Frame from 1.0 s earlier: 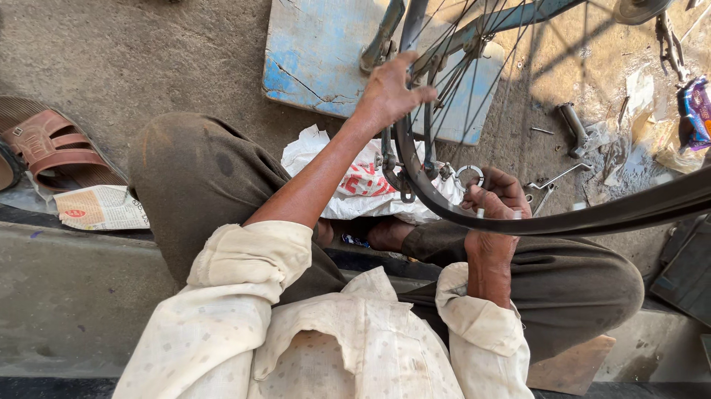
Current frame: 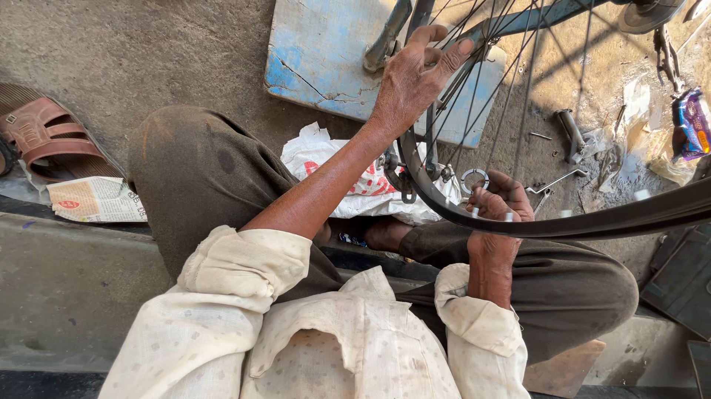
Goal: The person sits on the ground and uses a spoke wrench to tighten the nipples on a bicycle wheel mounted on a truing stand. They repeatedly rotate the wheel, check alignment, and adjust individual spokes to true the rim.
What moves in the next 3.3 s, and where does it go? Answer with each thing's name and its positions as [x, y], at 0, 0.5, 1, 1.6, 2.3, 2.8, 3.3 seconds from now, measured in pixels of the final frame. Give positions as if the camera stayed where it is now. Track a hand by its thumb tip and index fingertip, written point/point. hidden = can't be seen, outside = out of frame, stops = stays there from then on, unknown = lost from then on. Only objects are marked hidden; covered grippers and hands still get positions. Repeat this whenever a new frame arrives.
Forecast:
left hand: [464, 56]/[441, 34] [467, 60]/[448, 45] [476, 58]/[451, 29] [478, 61]/[452, 31] [531, 84]/[522, 11] [518, 94]/[533, 38] [489, 111]/[505, 87]

